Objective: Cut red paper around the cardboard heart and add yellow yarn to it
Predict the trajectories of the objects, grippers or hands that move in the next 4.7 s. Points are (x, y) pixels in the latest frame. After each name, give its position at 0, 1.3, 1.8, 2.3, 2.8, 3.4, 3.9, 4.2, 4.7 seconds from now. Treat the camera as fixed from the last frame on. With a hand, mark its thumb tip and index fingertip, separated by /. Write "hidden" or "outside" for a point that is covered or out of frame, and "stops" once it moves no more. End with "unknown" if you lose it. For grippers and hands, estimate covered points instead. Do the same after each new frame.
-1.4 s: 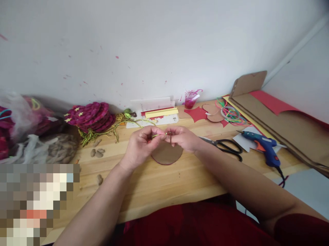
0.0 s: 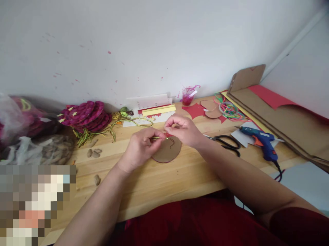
short piece of yellow yarn: (166, 137) (165, 141) (160, 130) (157, 125) (163, 133) (162, 128) (160, 126) (154, 124) (155, 124)
left hand: (161, 138)/(163, 138) (161, 143)/(164, 145) (158, 132)/(156, 132) (155, 128)/(153, 129) (163, 139)/(161, 139) (161, 135)/(157, 136) (157, 128)/(153, 131) (152, 125)/(150, 128) (151, 126)/(150, 127)
right hand: (165, 129)/(167, 130) (162, 131)/(164, 133) (164, 124)/(169, 121) (163, 129)/(162, 132) (159, 131)/(162, 131) (167, 121)/(170, 122) (173, 115)/(178, 115) (169, 129)/(173, 129) (156, 140)/(155, 138)

